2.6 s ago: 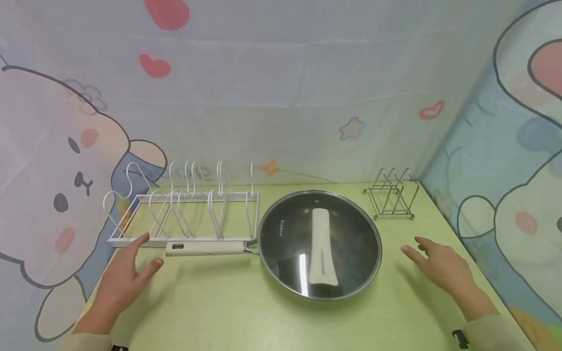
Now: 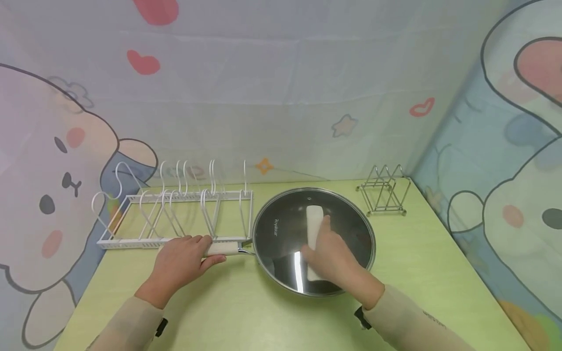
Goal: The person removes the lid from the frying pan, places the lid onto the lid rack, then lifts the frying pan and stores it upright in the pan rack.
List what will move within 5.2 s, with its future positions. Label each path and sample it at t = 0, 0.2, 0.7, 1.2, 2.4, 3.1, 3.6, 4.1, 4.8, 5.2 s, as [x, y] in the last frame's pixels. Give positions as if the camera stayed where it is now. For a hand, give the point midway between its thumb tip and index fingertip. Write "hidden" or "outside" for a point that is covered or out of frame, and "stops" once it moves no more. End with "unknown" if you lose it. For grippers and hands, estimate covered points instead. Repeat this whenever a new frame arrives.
glass lid with cream handle: [313, 241] [314, 240] [314, 240] [314, 240] [313, 240] [309, 232] [308, 228] [309, 224] [311, 219] [316, 217]
right hand: [314, 227] [314, 226] [315, 228] [315, 238] [317, 245] [317, 234] [319, 233] [322, 232] [328, 235] [330, 234]

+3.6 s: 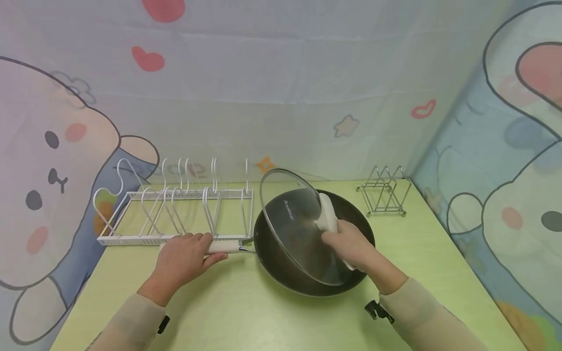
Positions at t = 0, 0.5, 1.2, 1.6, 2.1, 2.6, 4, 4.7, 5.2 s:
glass lid with cream handle: [308, 227] [309, 224] [312, 218] [318, 217] [321, 215] [324, 213] [344, 210] [364, 207] [392, 196]
left hand: [216, 250] [216, 251] [216, 250] [216, 250] [216, 250] [216, 250] [219, 248] [244, 237] [283, 221]
right hand: [320, 232] [323, 232] [329, 235] [331, 233] [333, 231] [335, 230] [340, 231] [356, 229] [380, 222]

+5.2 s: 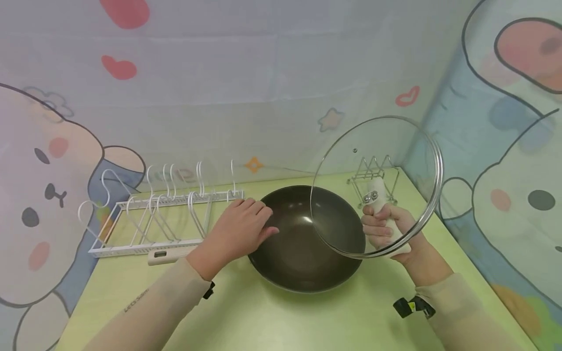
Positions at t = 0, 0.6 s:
glass lid with cream handle: [377, 187] [421, 162]
left hand: [271, 220] [303, 203]
right hand: [366, 214] [401, 193]

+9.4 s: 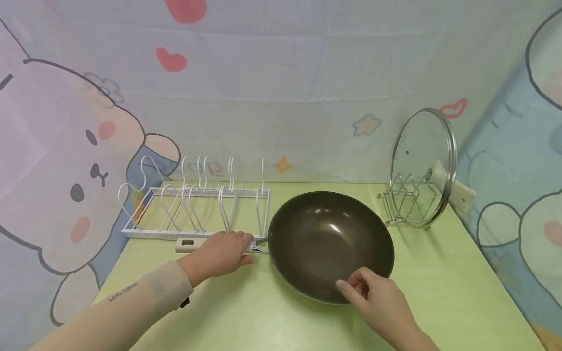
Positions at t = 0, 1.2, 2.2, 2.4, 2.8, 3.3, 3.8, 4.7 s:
dark frying pan with cream handle: [331, 247] [331, 246] [333, 223] [333, 221] [332, 220] [331, 220] [329, 218] [324, 215]
left hand: [249, 249] [248, 247] [264, 248] [266, 248] [270, 248] [268, 255] [274, 256] [286, 264]
right hand: [338, 279] [329, 301] [350, 268] [351, 264] [353, 262] [354, 259] [355, 254] [360, 242]

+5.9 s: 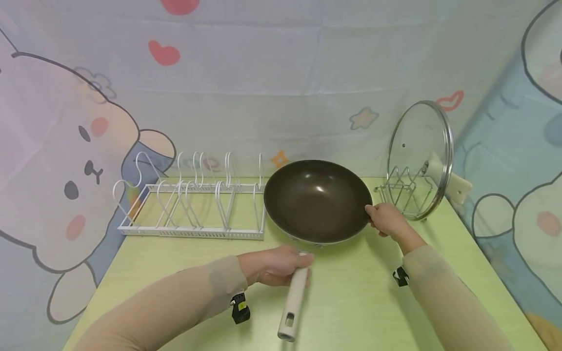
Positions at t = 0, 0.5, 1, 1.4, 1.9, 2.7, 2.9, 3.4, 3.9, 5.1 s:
left hand: [310, 256] [314, 255] [316, 253] [318, 253] [319, 253] [322, 254] stops
right hand: [361, 213] [360, 208] [359, 207] [359, 206] [358, 205] [358, 203] [358, 203] [356, 202] [354, 206] [310, 282]

